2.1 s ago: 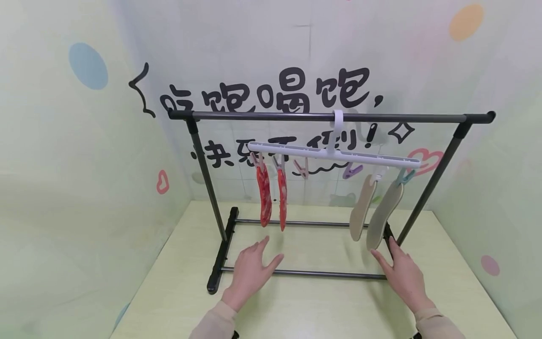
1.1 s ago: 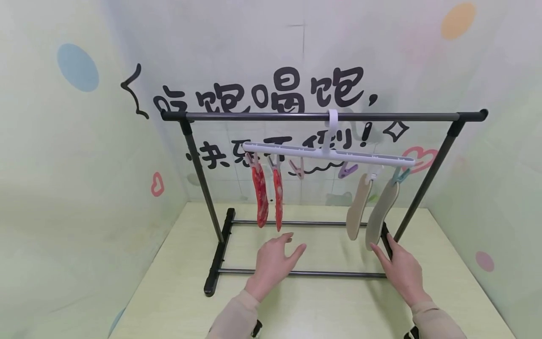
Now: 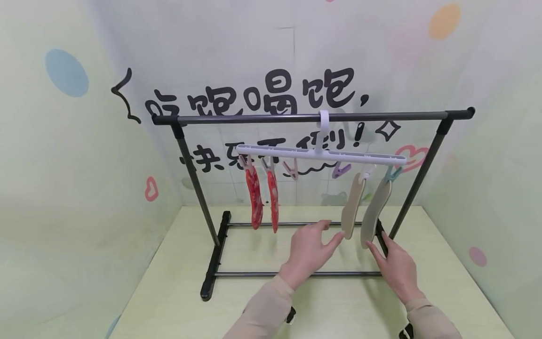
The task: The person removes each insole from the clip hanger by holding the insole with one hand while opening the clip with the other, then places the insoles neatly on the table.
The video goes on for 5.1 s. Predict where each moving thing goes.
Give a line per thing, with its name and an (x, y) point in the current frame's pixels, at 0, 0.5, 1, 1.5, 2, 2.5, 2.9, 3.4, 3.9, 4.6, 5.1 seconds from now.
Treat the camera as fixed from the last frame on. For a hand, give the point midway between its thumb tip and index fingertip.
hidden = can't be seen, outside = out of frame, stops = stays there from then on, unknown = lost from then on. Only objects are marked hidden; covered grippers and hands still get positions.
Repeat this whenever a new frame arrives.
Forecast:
blue and beige insole: (374, 212) (374, 212) (374, 212) (374, 212) (374, 212) (374, 212) (374, 212) (374, 212) (382, 230) (387, 227) (383, 236)
left hand: (330, 227) (342, 220) (354, 213) (366, 205) (375, 200) (381, 190) (382, 189) (386, 189) (386, 188) (384, 190) (390, 193)
right hand: (368, 236) (369, 236) (369, 235) (369, 234) (367, 233) (363, 230) (362, 229) (361, 228) (364, 233) (364, 243) (362, 247)

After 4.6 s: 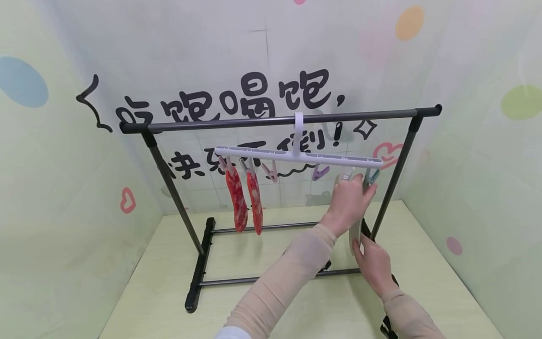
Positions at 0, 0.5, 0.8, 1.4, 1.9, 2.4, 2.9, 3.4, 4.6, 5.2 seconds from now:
blue and beige insole: (356, 230) (352, 239) (352, 240) (353, 238) (362, 236) (372, 236) (373, 238) (374, 239) (389, 247) (406, 257)
left hand: (363, 188) (368, 191) (367, 190) (365, 191) (366, 193) (367, 197) (366, 202) (348, 201) (312, 217) (300, 224)
right hand: (348, 242) (346, 245) (346, 245) (347, 250) (358, 259) (371, 261) (372, 259) (376, 259) (401, 268) (423, 280)

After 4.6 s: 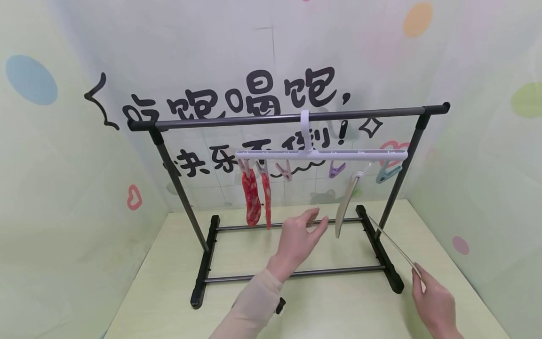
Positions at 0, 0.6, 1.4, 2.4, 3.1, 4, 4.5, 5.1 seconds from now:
blue and beige insole: (395, 246) (413, 256) (425, 263) (423, 271) (425, 278) (433, 288) stops
left hand: (317, 215) (305, 222) (298, 228) (299, 233) (299, 234) (303, 228) (308, 219) (314, 207)
right hand: (407, 267) (429, 279) (439, 285) (427, 291) (421, 292) (391, 264) (372, 246) (355, 230)

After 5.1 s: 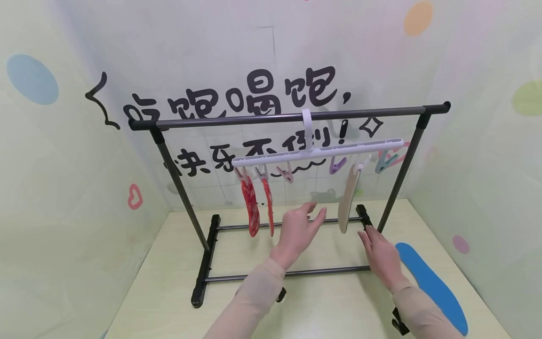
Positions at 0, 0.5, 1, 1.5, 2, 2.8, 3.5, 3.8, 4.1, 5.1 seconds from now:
blue and beige insole: (346, 199) (346, 199) (346, 199) (346, 201) (347, 201) (344, 207) (343, 211) (343, 211) (341, 213) (356, 223)
left hand: (314, 206) (322, 198) (334, 185) (340, 179) (346, 172) (353, 175) (351, 178) stops
right hand: (355, 229) (343, 225) (336, 222) (333, 221) (335, 218) (335, 224) (336, 227) (337, 227) (337, 229) (355, 249)

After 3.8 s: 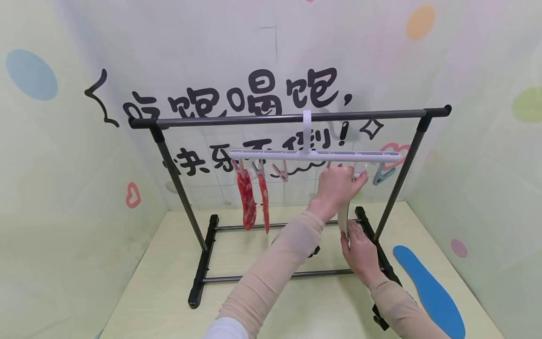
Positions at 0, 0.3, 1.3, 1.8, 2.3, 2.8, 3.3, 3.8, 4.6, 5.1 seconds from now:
blue and beige insole: (343, 213) (341, 215) (355, 225) (355, 226) (359, 227) (368, 235) (375, 245) (392, 252) (423, 263) (426, 268)
white clip hanger: (307, 155) (308, 156) (309, 155) (322, 150) stops
left hand: (349, 180) (348, 179) (348, 182) (341, 183) (325, 196) (317, 205) (320, 215) (322, 222) (324, 235) (322, 243)
right hand: (336, 228) (336, 231) (354, 251) (356, 250) (362, 250) (373, 258) (388, 265) (406, 270) (435, 287) (439, 291)

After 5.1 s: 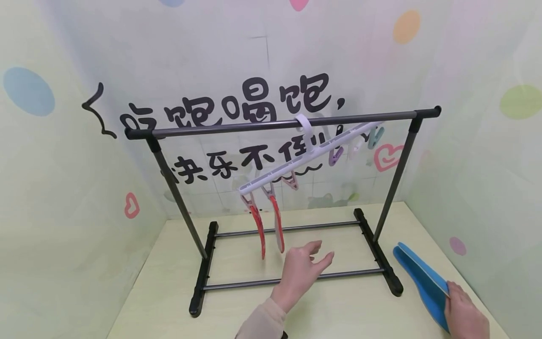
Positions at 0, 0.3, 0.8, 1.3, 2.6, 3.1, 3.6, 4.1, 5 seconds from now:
blue and beige insole: (426, 268) (425, 269) (423, 275) (425, 280) (430, 287) stops
left hand: (321, 247) (317, 249) (313, 250) (311, 251) (296, 250) (286, 242) (279, 229) (272, 221) (263, 201)
right hand: (441, 292) (438, 292) (428, 293) (425, 294) (380, 267) (358, 261) (333, 252) (309, 246) (279, 247)

